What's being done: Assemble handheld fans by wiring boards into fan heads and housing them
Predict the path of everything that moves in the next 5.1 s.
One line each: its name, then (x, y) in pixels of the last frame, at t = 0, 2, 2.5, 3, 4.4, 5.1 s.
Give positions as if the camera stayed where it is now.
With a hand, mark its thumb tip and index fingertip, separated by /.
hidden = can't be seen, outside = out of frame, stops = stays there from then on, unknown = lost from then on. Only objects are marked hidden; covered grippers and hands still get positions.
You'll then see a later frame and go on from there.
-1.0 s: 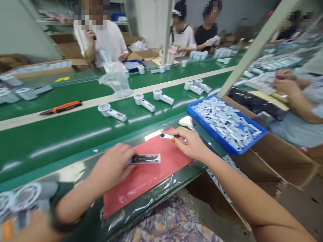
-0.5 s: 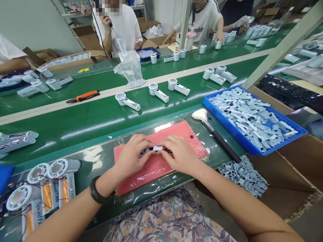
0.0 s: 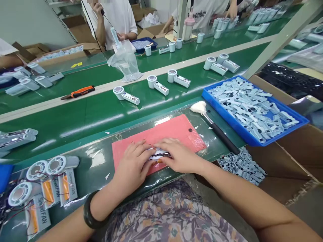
pale blue handheld fan: (155, 155) (123, 98) stops
pale blue handheld fan: hidden (24, 136) hidden hidden (149, 158) (130, 137)
small cover plate with black oval: hidden hidden (199, 110) (180, 130) (156, 155) hidden
left hand: (151, 159)/(156, 153) (20, 137)/(19, 130) unknown

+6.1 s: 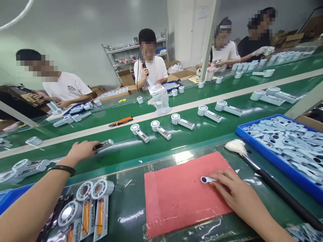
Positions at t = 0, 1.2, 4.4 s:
pale blue handheld fan: hidden (178, 191) (144, 137)
small cover plate with black oval: (208, 179) (186, 189) hidden
right hand: (214, 181)/(208, 180) (184, 191)/(178, 180) (204, 170)/(199, 168)

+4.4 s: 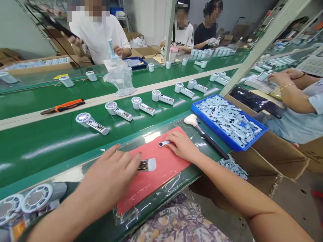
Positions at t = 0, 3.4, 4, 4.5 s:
pale blue handheld fan: (143, 165) (90, 130) stops
pale blue handheld fan: hidden outside (149, 165) (148, 167)
small cover plate with black oval: hidden (169, 145) (165, 147) (153, 163)
left hand: (128, 167)/(137, 163) (4, 142)/(2, 145) (148, 173)/(149, 161) (148, 167)/(150, 165)
right hand: (168, 145)/(164, 143) (171, 146)/(170, 145) (171, 150)/(166, 148) (155, 162)/(153, 165)

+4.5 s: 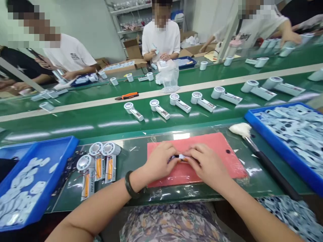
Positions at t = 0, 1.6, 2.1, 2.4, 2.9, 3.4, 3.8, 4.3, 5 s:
pale blue handheld fan: (177, 158) (120, 114) stops
open fan housing with orange battery: (110, 161) (110, 161) (110, 161) (110, 161) (110, 161) (117, 167) (116, 173) (121, 172) (124, 179)
left hand: (177, 157)/(179, 157) (119, 113)/(123, 115) (120, 147)/(132, 140) (115, 194)/(119, 183) (111, 185)/(104, 184) (118, 188)/(115, 184) (120, 189)/(118, 185) (115, 176)/(115, 171) (115, 172)/(119, 175)

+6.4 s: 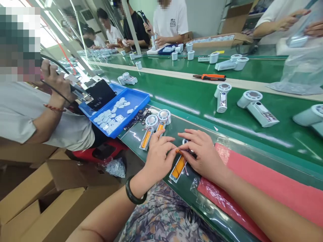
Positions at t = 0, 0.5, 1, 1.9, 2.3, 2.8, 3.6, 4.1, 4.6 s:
small black circuit board: hidden hidden (128, 131) (163, 153) (171, 150) (176, 150) (177, 151) (169, 145) (169, 148)
left hand: (174, 149)/(177, 153) (131, 127)/(132, 126) (123, 133)/(128, 137) (169, 156)/(169, 143) (175, 153)/(176, 147) (179, 152)/(178, 145) (179, 154)/(180, 144) (181, 148)/(174, 137) (182, 149)/(177, 136)

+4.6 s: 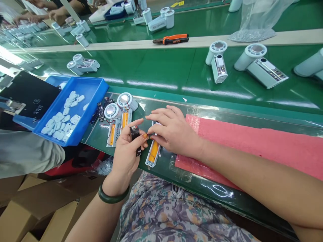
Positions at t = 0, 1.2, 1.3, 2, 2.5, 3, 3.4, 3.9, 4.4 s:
open fan housing with orange battery: (154, 149) (157, 151) (157, 151) (156, 150) (157, 150) (158, 150) stops
small black circuit board: (135, 138) (150, 142) (150, 141) (147, 145) (149, 144) (152, 138) (152, 137) stops
left hand: (149, 134)/(143, 122) (157, 146)/(147, 133) (156, 145)/(147, 136) (147, 138)/(144, 132) (151, 141)/(144, 134) (156, 141)/(147, 134) (156, 139)/(148, 132) (156, 139)/(150, 133) (156, 139)/(151, 133)
right hand: (152, 134)/(150, 134) (154, 133)/(152, 136) (154, 134)/(152, 136) (155, 134)/(153, 136) (155, 133)/(153, 136) (156, 132)/(155, 136) (156, 132)/(152, 134) (157, 132)/(153, 132) (158, 130)/(150, 129)

